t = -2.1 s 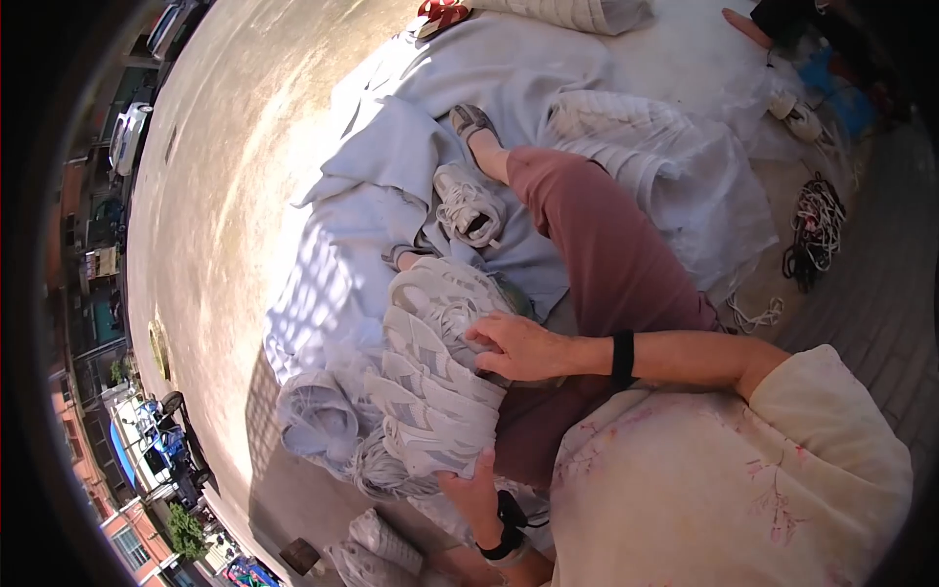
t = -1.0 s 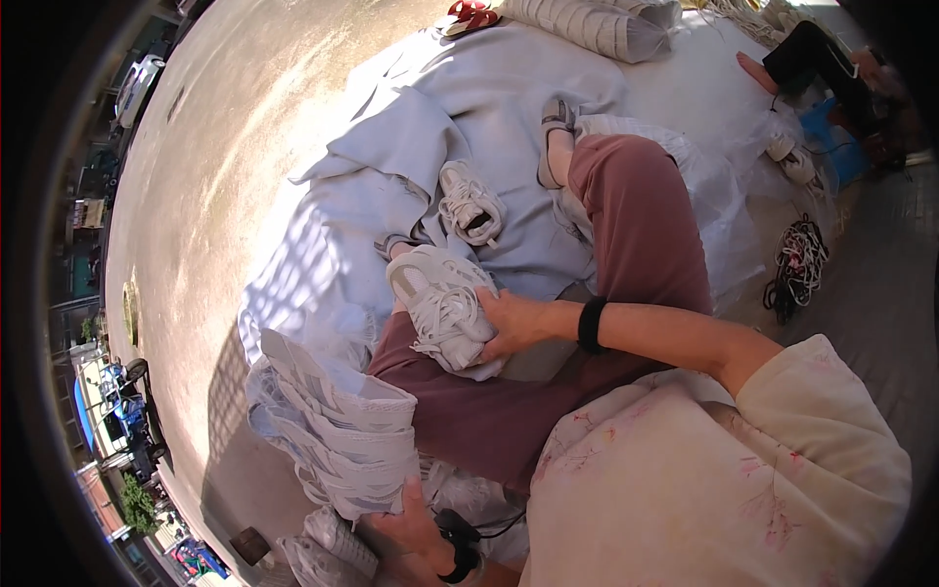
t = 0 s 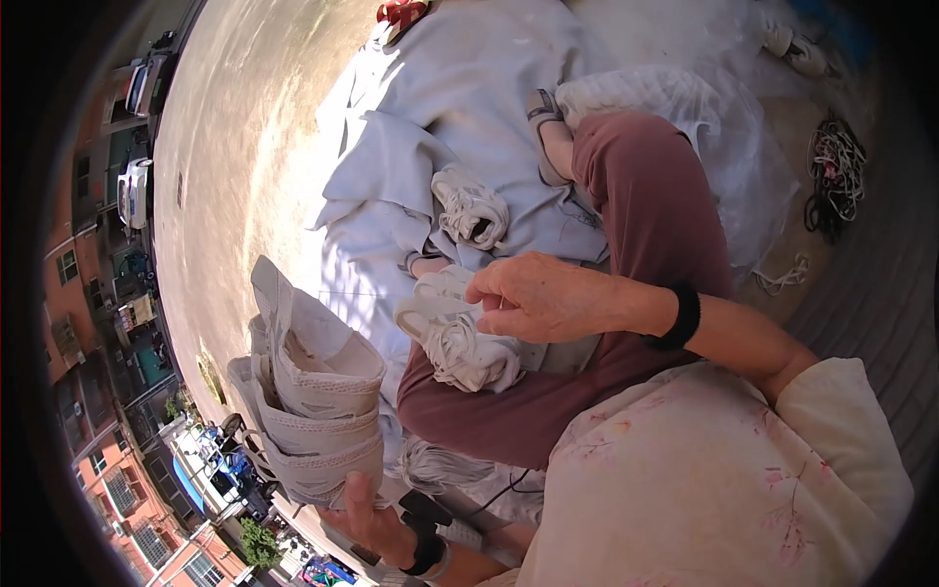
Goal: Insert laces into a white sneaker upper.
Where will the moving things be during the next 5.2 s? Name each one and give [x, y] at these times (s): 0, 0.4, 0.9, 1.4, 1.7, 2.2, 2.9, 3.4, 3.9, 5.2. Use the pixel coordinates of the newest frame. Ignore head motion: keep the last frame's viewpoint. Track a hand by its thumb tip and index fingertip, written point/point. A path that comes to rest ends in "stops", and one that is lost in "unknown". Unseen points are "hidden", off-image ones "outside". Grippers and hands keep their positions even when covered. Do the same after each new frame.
stack of laced white sneaker uppers: [315, 404] [387, 438] [442, 420] [447, 434] [444, 439] [444, 460] [290, 380] [387, 428] [443, 409] [465, 160]
laced white sneaker upper: [458, 338] [453, 333] [451, 344] [442, 367] [445, 341] [428, 380] [334, 243] [416, 348] [446, 333] hidden
left hand: [356, 472]/[314, 464] [441, 483]/[405, 475] [504, 466]/[477, 459] [502, 486]/[473, 481] [496, 485]/[467, 486] [508, 501]/[476, 496] [374, 454]/[313, 436] [442, 479]/[415, 473] [510, 446]/[484, 435] [500, 219]/[478, 207]
right hand: [486, 328]/[479, 298] [507, 368]/[479, 311] [497, 378]/[478, 323] [496, 394]/[465, 346] [476, 357]/[457, 305] [473, 411]/[439, 356] [386, 246]/[392, 168] [451, 380]/[448, 322] [479, 354]/[470, 304] [513, 150]/[527, 137]

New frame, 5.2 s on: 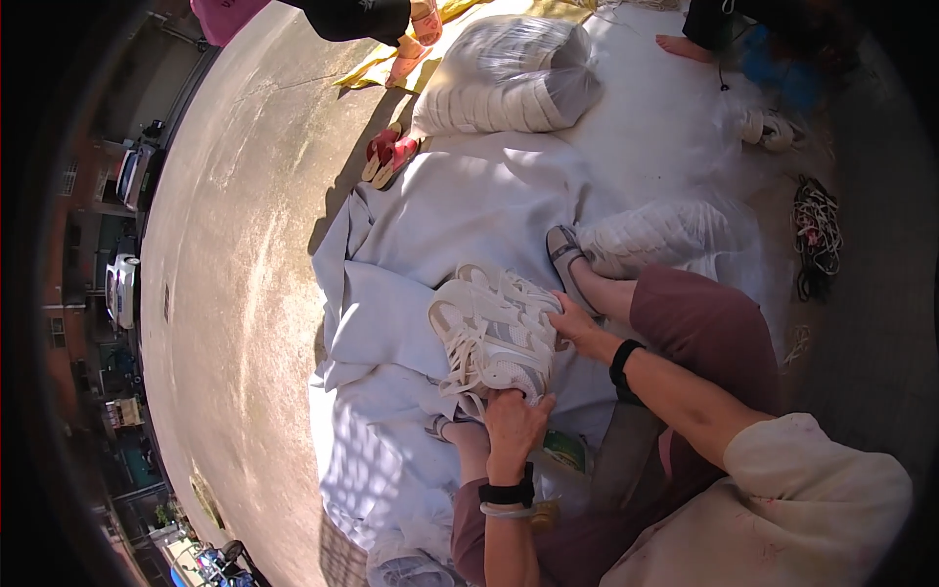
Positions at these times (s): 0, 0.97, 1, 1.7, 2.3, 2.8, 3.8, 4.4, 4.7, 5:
stack of laced white sneaker uppers: [494, 335] [511, 353] [512, 353] [512, 338] [516, 330] [519, 335] [523, 333] [523, 350] stops
left hand: [549, 398]/[521, 386] [550, 404]/[545, 395] [552, 402]/[548, 391] [560, 390]/[554, 376] [569, 381]/[560, 376] [568, 401]/[545, 386] [544, 416]/[530, 401] [545, 537]/[484, 563] [529, 535]/[479, 553] [531, 533]/[481, 554]
right hand: [539, 316]/[544, 294] [549, 343]/[554, 345] [550, 342]/[553, 348] [518, 379]/[528, 350] [537, 351]/[541, 332] [540, 367]/[543, 343] [539, 394]/[533, 364] [622, 344]/[615, 333] [664, 371]/[651, 354] [713, 380]/[696, 359]

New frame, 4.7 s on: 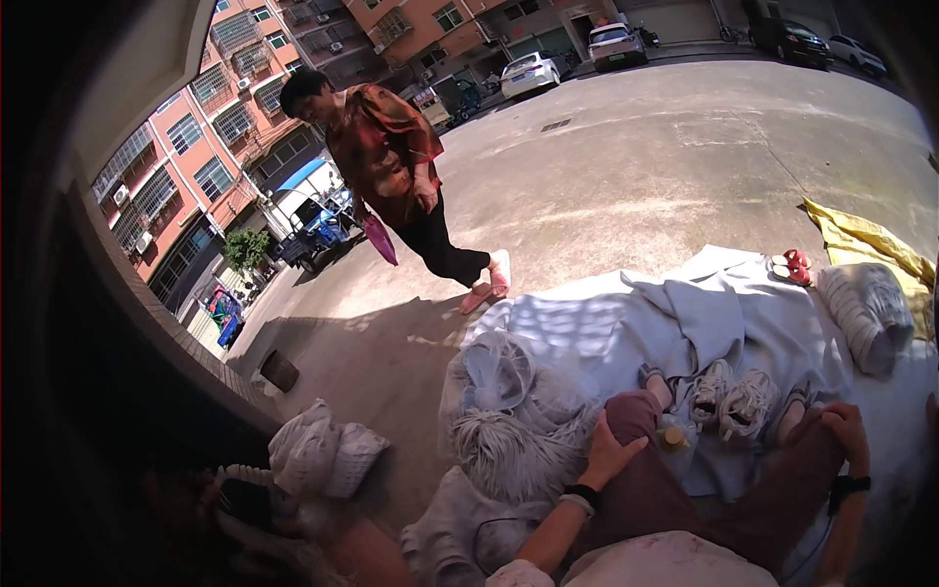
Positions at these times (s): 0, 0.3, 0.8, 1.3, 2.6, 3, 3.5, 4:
translucent plastic bag: [841, 460] [841, 460] [841, 460] [841, 460] [841, 460] [841, 460] [841, 460] [801, 533]
left hand: [642, 441]/[601, 411] [642, 443]/[600, 413] [636, 445]/[598, 427] [632, 448]/[605, 443] [552, 550]/[552, 552] [555, 476]/[547, 469] [593, 472]/[564, 441] [587, 464]/[556, 435]
right hand: [825, 420]/[822, 419] [842, 427]/[841, 422] [808, 402]/[802, 405] [777, 388]/[769, 393] [767, 441]/[757, 442] [792, 442]/[789, 455] [811, 514]/[808, 518] [823, 536]/[832, 549]

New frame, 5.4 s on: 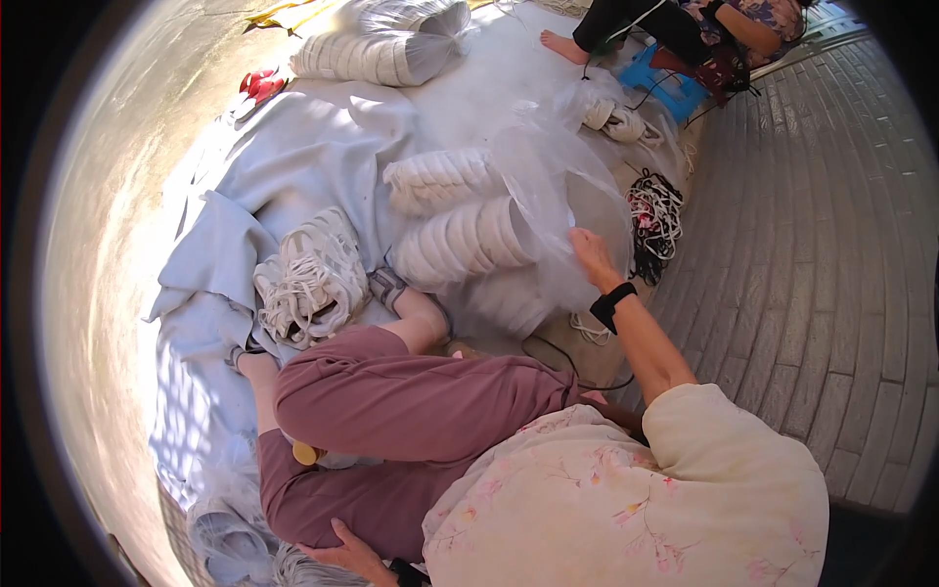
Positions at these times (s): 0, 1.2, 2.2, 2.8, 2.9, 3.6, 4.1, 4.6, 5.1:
translucent plastic bag: [550, 213] [507, 214] [486, 215] [470, 213] [470, 221] [481, 217] [482, 200] [479, 220] [452, 231]
left hand: [330, 521]/[296, 544] [330, 522]/[298, 543] [332, 523]/[300, 546] [309, 539]/[278, 539] [341, 512]/[314, 494] [519, 294]/[513, 287] [520, 297]/[519, 297] [425, 276]/[426, 278] [365, 268]/[361, 264]
right hand: [570, 231]/[570, 230] [518, 226]/[520, 205] [485, 260]/[467, 247] [451, 259]/[456, 248] [450, 283]/[457, 271] [472, 291]/[466, 269] [446, 287]/[428, 275] [493, 247]/[481, 239] [483, 266]/[476, 250]

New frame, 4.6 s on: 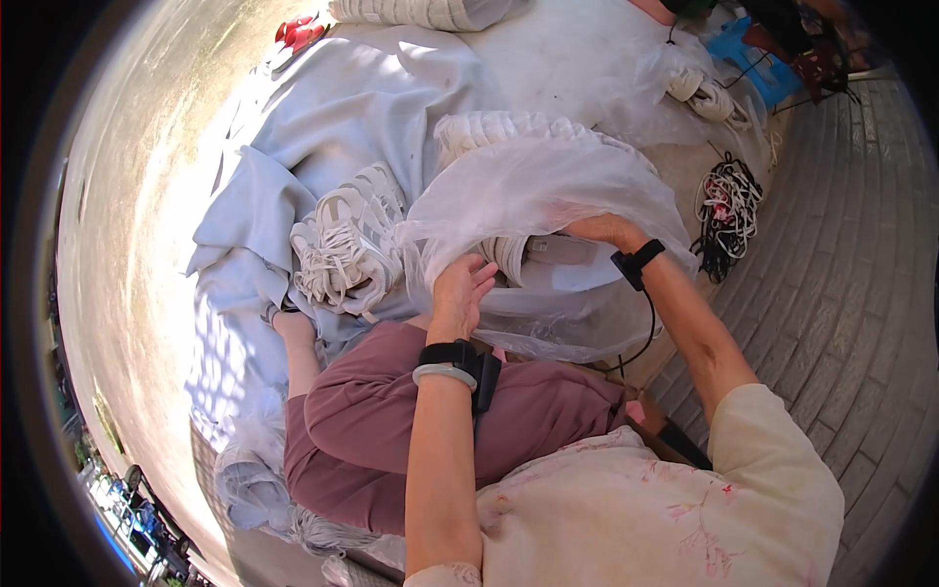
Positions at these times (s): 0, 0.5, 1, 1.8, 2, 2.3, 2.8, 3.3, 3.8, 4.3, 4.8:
translucent plastic bag: [543, 205] [512, 209] [518, 194] [554, 218] [550, 213] [545, 203] [528, 199] [520, 194] [519, 199] [519, 202] [511, 204]
stack of unlaced white sneaker uppers: [528, 257] [528, 257] [516, 251] [535, 260] [535, 256] [522, 247] [502, 252] [496, 251] [494, 255] [491, 261] [536, 287]
left hand: [476, 255]/[477, 253] [411, 236]/[407, 228] [494, 254]/[485, 249] [513, 258]/[507, 268] [510, 260]/[506, 268] [508, 258]/[505, 264] [481, 259]/[480, 259] [488, 263]/[488, 264] [493, 263]/[490, 265] [499, 262]/[495, 263] [508, 261]/[508, 249]
right hand: [556, 226]/[544, 214] [542, 245]/[537, 222] [524, 243]/[524, 224] [504, 218]/[501, 224] [499, 219]/[497, 226] [482, 225]/[482, 232] [478, 220]/[479, 225] [461, 226]/[464, 230] [462, 236]/[467, 239] [461, 229]/[467, 232] [560, 229]/[565, 232]

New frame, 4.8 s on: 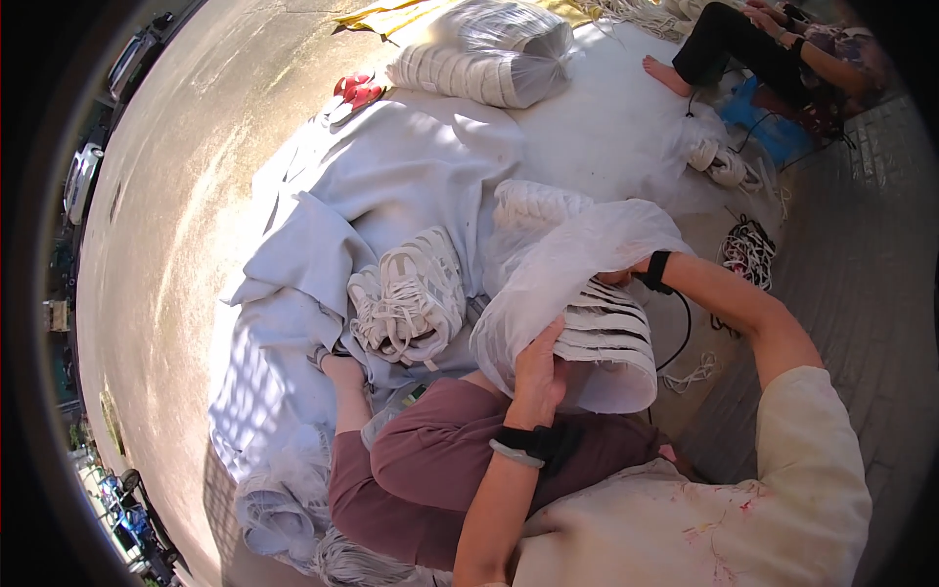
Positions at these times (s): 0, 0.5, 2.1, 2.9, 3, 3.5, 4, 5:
translucent plastic bag: [565, 271] [594, 287] stops
stack of unlaced white sneaker uppers: [599, 330] [697, 407] [375, 469] [376, 410] [358, 460] [374, 448] [355, 521] [360, 494]
left hand: [559, 319]/[557, 311] [688, 450]/[686, 395] [413, 458]/[407, 437] [424, 445]/[422, 426] [424, 445]/[423, 427] [420, 441]/[421, 428] [391, 517]/[387, 497] [347, 515]/[317, 486]
right hand: [599, 294]/[603, 296] [739, 331]/[745, 328] [337, 468]/[324, 461] [358, 560]/[311, 540] [361, 555]/[316, 535] [403, 529]/[347, 504] [384, 529]/[335, 509] [369, 514]/[329, 492]

